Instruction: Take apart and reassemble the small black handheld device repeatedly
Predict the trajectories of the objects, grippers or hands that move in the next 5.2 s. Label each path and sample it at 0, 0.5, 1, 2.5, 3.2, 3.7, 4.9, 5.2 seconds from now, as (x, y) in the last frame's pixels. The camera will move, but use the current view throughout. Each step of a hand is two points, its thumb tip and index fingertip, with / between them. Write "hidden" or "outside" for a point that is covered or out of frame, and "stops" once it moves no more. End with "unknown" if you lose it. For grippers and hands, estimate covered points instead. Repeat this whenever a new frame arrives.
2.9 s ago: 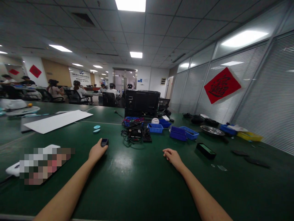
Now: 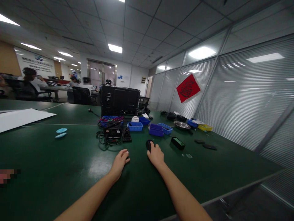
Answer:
small black handheld device casing: (150, 146) (148, 142) (137, 153) (141, 154) stops
left hand: (128, 151)/(128, 150) (133, 155)/(132, 150) (136, 162)/(138, 152) (135, 162)/(138, 156) (137, 162)/(138, 157) unknown
right hand: (148, 150)/(151, 142) (151, 142)/(150, 139) (146, 148)/(146, 151) (155, 144)/(157, 143) (155, 146)/(157, 143) (155, 146)/(157, 143) (151, 147)/(152, 143) (150, 148)/(147, 141)

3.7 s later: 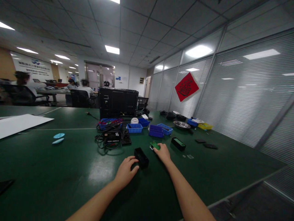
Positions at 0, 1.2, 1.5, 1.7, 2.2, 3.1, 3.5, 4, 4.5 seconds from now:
small black handheld device casing: (142, 158) (142, 159) (142, 159) (142, 160) (143, 160) (150, 150) (156, 149) (150, 149) (151, 149)
green circuit board with display: (155, 146) (151, 147) (145, 148) (144, 152) (143, 155) (151, 148) (157, 147) hidden hidden
right hand: (155, 148)/(158, 145) (151, 150)/(152, 145) (149, 151)/(147, 144) (147, 156)/(145, 149) (146, 158)/(144, 152) (151, 152)/(153, 148) (156, 147)/(159, 148) (150, 154)/(152, 146) (153, 153)/(154, 147)

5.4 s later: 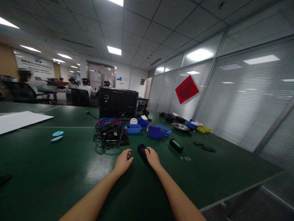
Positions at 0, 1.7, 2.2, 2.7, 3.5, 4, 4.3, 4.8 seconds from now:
small black handheld device casing: (143, 153) (87, 158) (68, 161) (46, 164) (49, 160) (84, 162) (101, 163) (130, 157)
left hand: (132, 158)/(132, 151) (90, 160)/(78, 150) unknown

